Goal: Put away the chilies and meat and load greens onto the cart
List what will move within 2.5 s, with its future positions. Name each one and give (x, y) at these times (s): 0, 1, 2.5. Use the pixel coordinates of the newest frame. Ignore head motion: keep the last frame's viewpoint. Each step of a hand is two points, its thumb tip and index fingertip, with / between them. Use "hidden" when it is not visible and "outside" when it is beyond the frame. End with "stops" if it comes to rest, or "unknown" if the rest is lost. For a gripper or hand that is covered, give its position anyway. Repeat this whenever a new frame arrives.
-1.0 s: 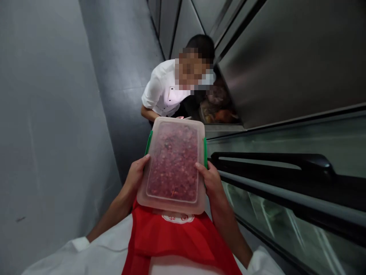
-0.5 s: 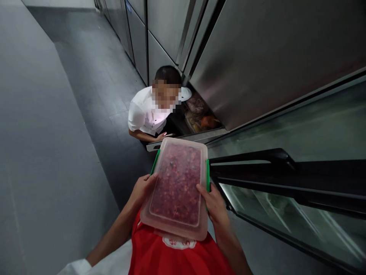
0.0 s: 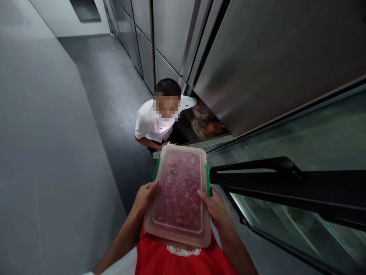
green-clipped plastic box of chopped red food: (179, 194) (178, 223) (242, 244)
left hand: (158, 181)/(159, 192) (162, 197)/(157, 210) (235, 221)/(220, 221)
right hand: (198, 189)/(198, 189) (197, 229)/(198, 231) unknown

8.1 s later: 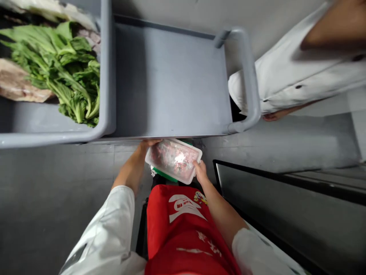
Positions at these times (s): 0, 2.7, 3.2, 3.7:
clear lidded box of red and dark food: (174, 160) (156, 232) (154, 230) (193, 208)
black-framed glass fridge door: (295, 223) hidden (249, 265) hidden
left hand: (158, 136)/(156, 137) (121, 219)/(119, 208) (117, 263)/(117, 237) (166, 191)/(147, 183)

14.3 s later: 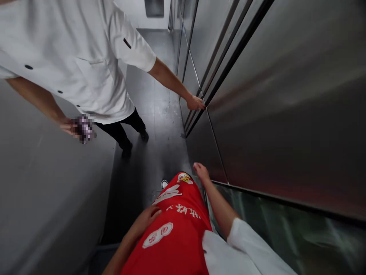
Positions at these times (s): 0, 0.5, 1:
stainless steel freezer door: (204, 149) (195, 211) hidden
right hand: (194, 163)/(193, 165) (166, 189)/(168, 183) unknown

